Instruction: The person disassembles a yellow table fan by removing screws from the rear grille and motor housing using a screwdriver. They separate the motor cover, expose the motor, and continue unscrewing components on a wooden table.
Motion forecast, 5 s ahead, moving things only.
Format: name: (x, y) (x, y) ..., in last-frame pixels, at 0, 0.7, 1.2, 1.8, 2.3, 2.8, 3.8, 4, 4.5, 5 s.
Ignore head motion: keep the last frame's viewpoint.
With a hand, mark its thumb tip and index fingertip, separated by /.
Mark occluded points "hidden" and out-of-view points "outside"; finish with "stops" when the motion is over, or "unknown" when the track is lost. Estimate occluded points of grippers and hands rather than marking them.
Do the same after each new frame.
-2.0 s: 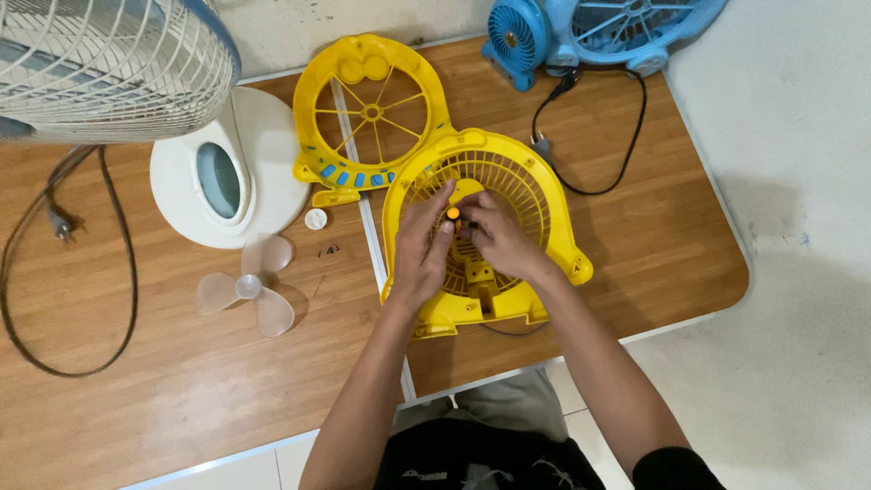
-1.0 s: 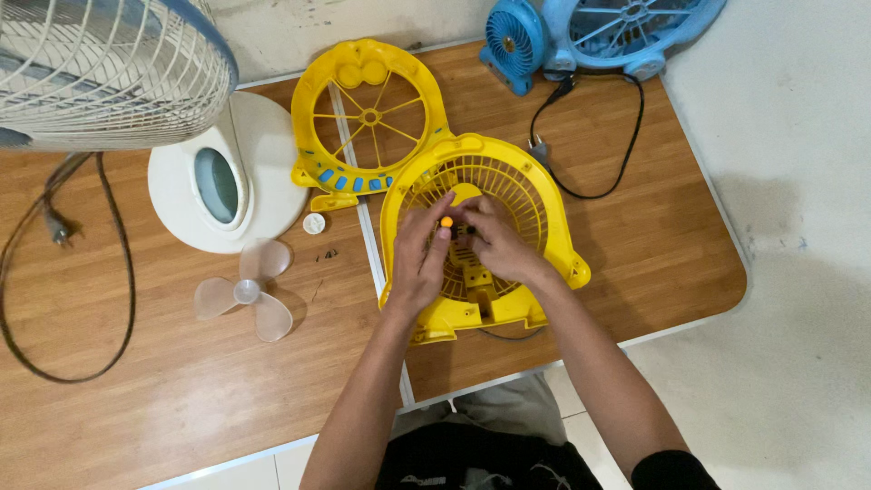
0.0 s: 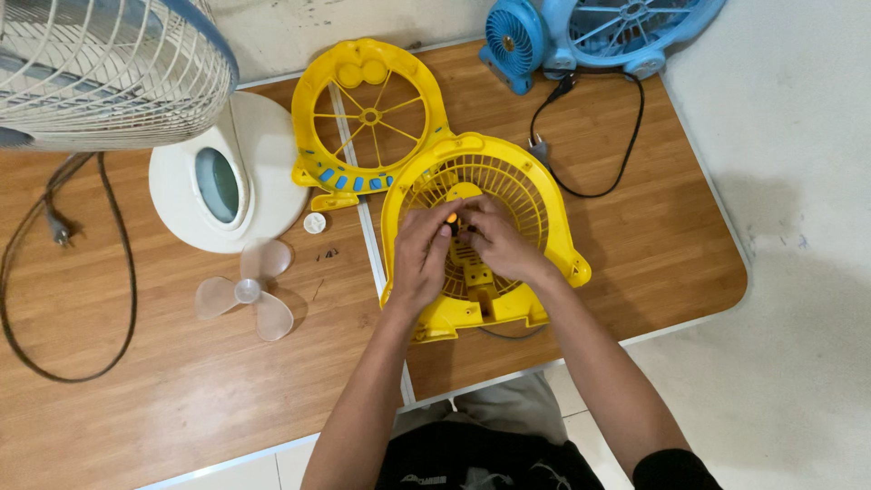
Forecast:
left hand: (448, 227)/(457, 202) (451, 226)/(454, 196) (471, 236)/(445, 215) (454, 228)/(454, 203) (465, 232)/(452, 198) (460, 231)/(449, 213) (471, 234)/(441, 218) (454, 226)/(449, 200) (462, 228)/(447, 212) (453, 228)/(454, 193)

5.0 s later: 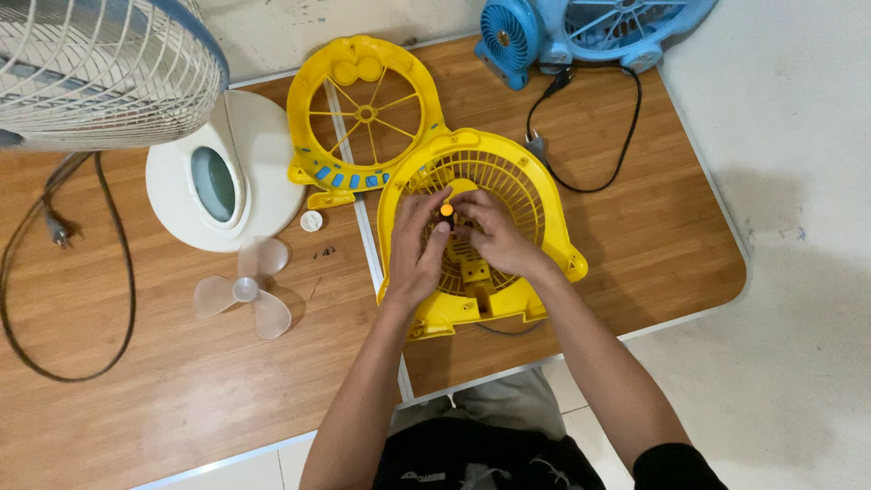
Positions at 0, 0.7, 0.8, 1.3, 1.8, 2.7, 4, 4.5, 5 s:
black screwdriver with orange cap: (448, 214) (446, 219) (446, 215) (447, 214) (449, 211) (485, 208) (483, 216) (491, 218) (490, 219)
left hand: (446, 226)/(447, 191) (462, 228)/(444, 205) (451, 225)/(451, 199) (457, 225)/(436, 211) (455, 222)/(452, 195) (487, 219)/(488, 192) (495, 225)/(488, 198) (489, 224)/(495, 201) (496, 229)/(490, 204)
right hand: (463, 231)/(446, 211) (462, 236)/(449, 213) (460, 234)/(449, 212) (456, 240)/(452, 212) (455, 229)/(448, 204) (489, 226)/(495, 217) (493, 234)/(491, 221) (499, 234)/(494, 217) (499, 233)/(502, 216)

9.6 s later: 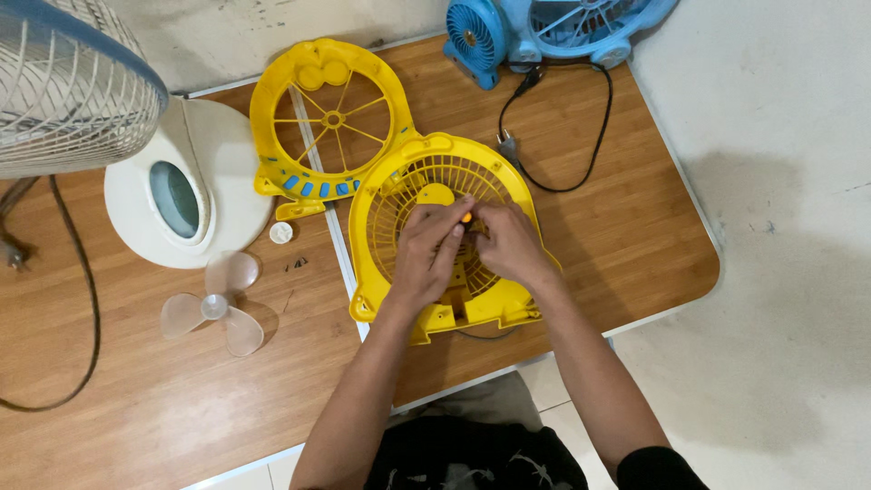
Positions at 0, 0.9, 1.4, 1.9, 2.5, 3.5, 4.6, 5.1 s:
left hand: (461, 227)/(470, 199) (455, 224)/(461, 194) (477, 234)/(456, 215) (461, 221)/(468, 195) (475, 228)/(442, 219) (474, 229)/(454, 211) (459, 223)/(451, 199) (470, 230)/(451, 213)
right hand: (481, 235)/(464, 213) (478, 236)/(463, 210) (474, 239)/(480, 227) (478, 235)/(472, 226) (468, 241)/(468, 218) (469, 243)/(471, 217) (477, 239)/(465, 210) (470, 242)/(472, 217)

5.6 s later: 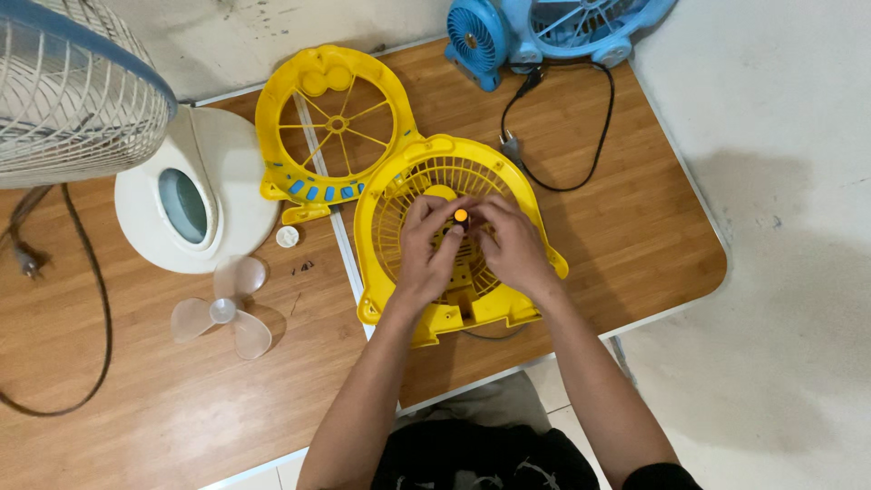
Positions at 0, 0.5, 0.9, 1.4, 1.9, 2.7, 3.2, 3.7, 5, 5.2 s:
black screwdriver with orange cap: (461, 219) (463, 215) (460, 215) (467, 244) (463, 265) (470, 251) (444, 180) (433, 166) (430, 174) (431, 174)
left hand: (460, 230)/(468, 200) (474, 229)/(450, 210) (468, 226)/(460, 205) (470, 258)/(465, 233) (462, 275)/(471, 256) (471, 265)/(460, 246) (450, 199)/(436, 174) (435, 180)/(427, 147) (433, 177)/(425, 162) (435, 179)/(425, 165)
right hand: (478, 233)/(466, 209) (480, 236)/(472, 210) (474, 233)/(466, 203) (474, 266)/(474, 248) (472, 280)/(475, 262) (471, 271)/(466, 250) (454, 205)/(448, 179) (447, 188)/(438, 167) (446, 190)/(427, 170) (451, 194)/(429, 172)

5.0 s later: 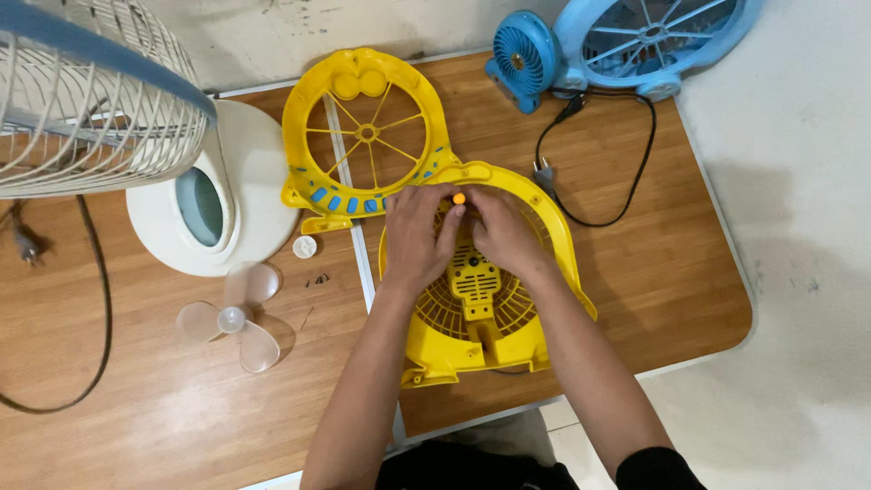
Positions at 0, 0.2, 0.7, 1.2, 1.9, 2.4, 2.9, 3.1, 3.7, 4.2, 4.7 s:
left hand: (463, 207)/(456, 191) (465, 209)/(455, 194) (460, 204)/(468, 180) (463, 204)/(468, 186) (470, 203)/(458, 181) (462, 205)/(470, 187) (470, 208)/(451, 186) (462, 206)/(458, 174) (470, 206)/(458, 186) (463, 205)/(472, 177) (472, 211)/(444, 196)

